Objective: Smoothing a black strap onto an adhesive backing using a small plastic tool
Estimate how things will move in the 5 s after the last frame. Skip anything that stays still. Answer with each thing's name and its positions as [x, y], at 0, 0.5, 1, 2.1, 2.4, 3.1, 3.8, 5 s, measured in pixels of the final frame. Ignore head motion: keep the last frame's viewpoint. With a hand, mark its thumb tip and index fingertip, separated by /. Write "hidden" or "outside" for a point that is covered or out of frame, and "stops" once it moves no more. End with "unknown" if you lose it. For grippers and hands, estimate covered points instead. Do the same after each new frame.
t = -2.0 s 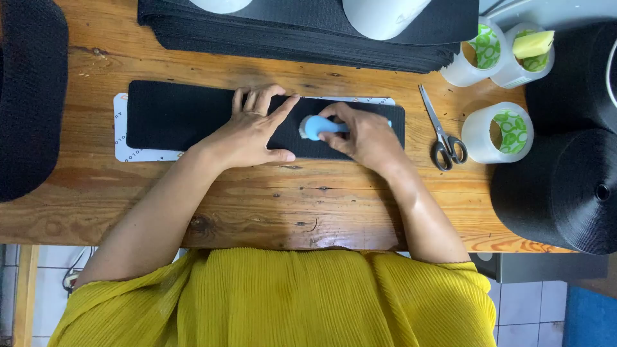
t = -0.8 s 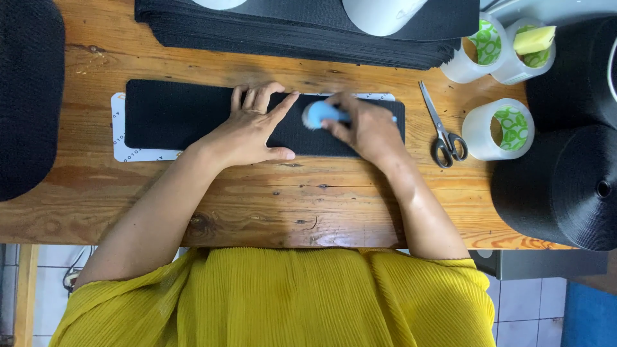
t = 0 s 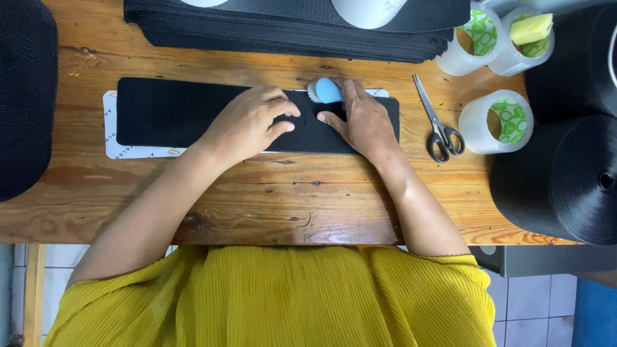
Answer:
small blue plastic brush: [333, 92] [332, 92] [332, 92] [331, 93] [331, 93] [331, 93] [331, 93] [321, 110]
left hand: [292, 128]/[292, 116] [293, 122]/[289, 128] [298, 120]/[292, 125] [307, 122]/[302, 129] [308, 118]/[302, 121] [301, 126]/[298, 119] [297, 127]/[297, 122] [290, 163]/[294, 93]
right hand: [325, 115]/[338, 83] [322, 115]/[335, 82] [320, 115]/[334, 82] [322, 116]/[333, 83] [321, 116]/[333, 83] [321, 116]/[333, 84] [320, 116]/[333, 84] [318, 119]/[321, 107]

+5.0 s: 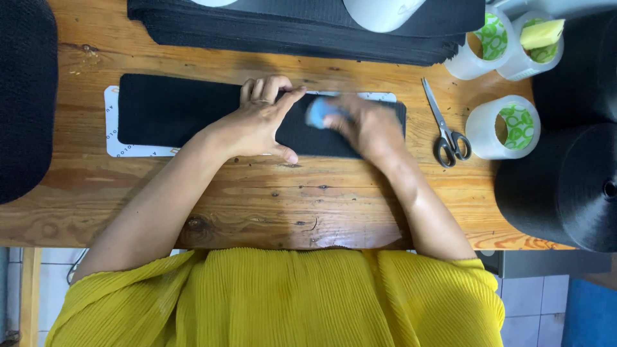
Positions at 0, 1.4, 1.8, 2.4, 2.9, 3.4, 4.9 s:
small blue plastic brush: [330, 113] [322, 127] [331, 110] [341, 132] [339, 129] [330, 129] [329, 111]
right hand: [326, 122]/[329, 110] [310, 128]/[311, 118] [321, 112]/[324, 100] [333, 135]/[330, 120] [334, 134]/[333, 121] [318, 136]/[317, 123] [322, 125]/[325, 99]

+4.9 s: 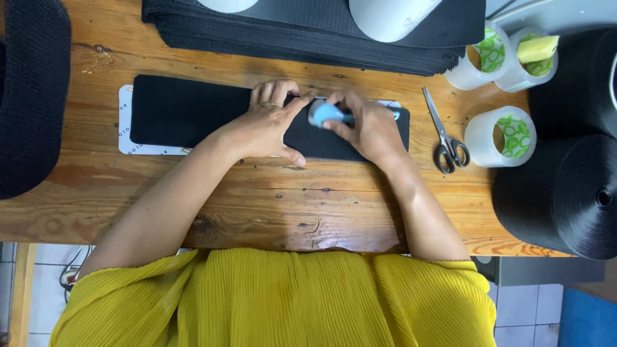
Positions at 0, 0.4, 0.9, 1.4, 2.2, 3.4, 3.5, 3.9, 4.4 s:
small blue plastic brush: [334, 115] [333, 114] [349, 96] [330, 125] [344, 110] [334, 119] [341, 103] [340, 104] [326, 139]
right hand: [327, 128]/[330, 103] [326, 125]/[331, 102] [337, 106]/[350, 83] [322, 136]/[326, 110] [337, 120]/[344, 97] [328, 130]/[329, 112] [332, 112]/[336, 94] [332, 113]/[335, 93] [313, 149]/[313, 128]

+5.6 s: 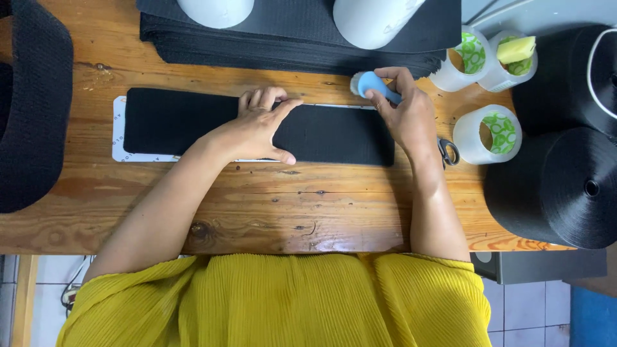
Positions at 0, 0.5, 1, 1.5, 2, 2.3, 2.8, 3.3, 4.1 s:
small blue plastic brush: [375, 87] [326, 147] [327, 120] [319, 119] [322, 115] [324, 109] [323, 116] [326, 111] [346, 98]
black fabric strap: [259, 129] [251, 128] [248, 128] [246, 140] [260, 156] [268, 148] [271, 145] [273, 163] [269, 146]
left hand: [294, 169]/[296, 106] [293, 168]/[295, 106] [288, 167]/[293, 107] [286, 113]/[286, 107] [295, 134]/[306, 89] [296, 119]/[298, 84] [296, 117]/[303, 69] [310, 140]/[308, 136] [291, 109]/[298, 110]
right hand: [369, 93]/[379, 75] [321, 156]/[319, 134] [320, 131]/[323, 108] [310, 136]/[319, 102] [311, 130]/[318, 95] [321, 121]/[321, 90] [326, 121]/[313, 111] [331, 117]/[319, 107] [356, 104]/[346, 84]

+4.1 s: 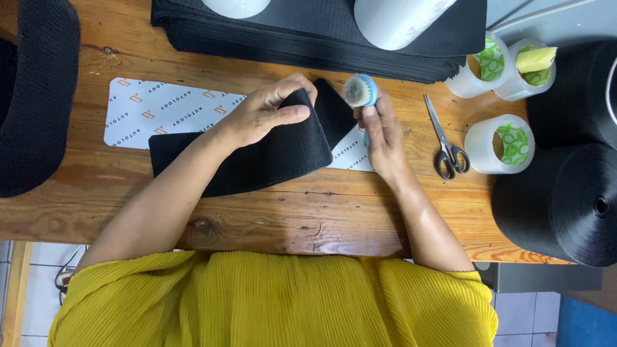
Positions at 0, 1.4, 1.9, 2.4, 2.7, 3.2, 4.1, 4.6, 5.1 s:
small blue plastic brush: [362, 99] [360, 106] [356, 105] [334, 129] [340, 134] [366, 106] [355, 125] [355, 112] [361, 113]
left hand: [307, 109]/[313, 110] [315, 123]/[320, 117] [311, 119]/[317, 111] [309, 120]/[319, 106] [314, 119]/[323, 119] [313, 124]/[328, 117] [310, 122]/[319, 121] [316, 122]/[326, 124] [309, 122]/[306, 127]
right hand: [373, 106]/[363, 85] [354, 114]/[365, 94] [355, 115]/[362, 100] [334, 139]/[338, 119] [340, 145]/[346, 123] [365, 115]/[378, 95] [355, 137]/[360, 112] [354, 117]/[361, 97] [360, 118]/[359, 100]

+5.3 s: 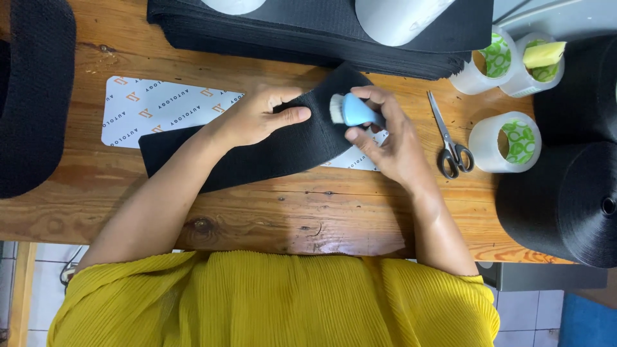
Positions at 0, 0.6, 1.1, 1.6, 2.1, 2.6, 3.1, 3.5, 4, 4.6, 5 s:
small blue plastic brush: [357, 111] [344, 114] [341, 111] [341, 112] [340, 113] [341, 112] [341, 112] [343, 112] [347, 110] stops
left hand: [306, 111]/[303, 121] [318, 145]/[319, 104] [318, 137]/[323, 69] [321, 142]/[326, 70] [321, 143]/[326, 68] [321, 137]/[324, 65] [323, 139]/[325, 66] [322, 141]/[326, 67] [321, 144]/[327, 73] [321, 138]/[329, 81] [320, 129]/[328, 81]
right hand: [346, 131]/[357, 90] [326, 132]/[340, 95] [330, 131]/[336, 99] [324, 135]/[336, 101] [328, 133]/[335, 100] [331, 131]/[337, 99] [332, 133]/[337, 99] [337, 124]/[337, 102] [333, 123]/[342, 102] [338, 123]/[347, 95] [339, 120]/[346, 95]

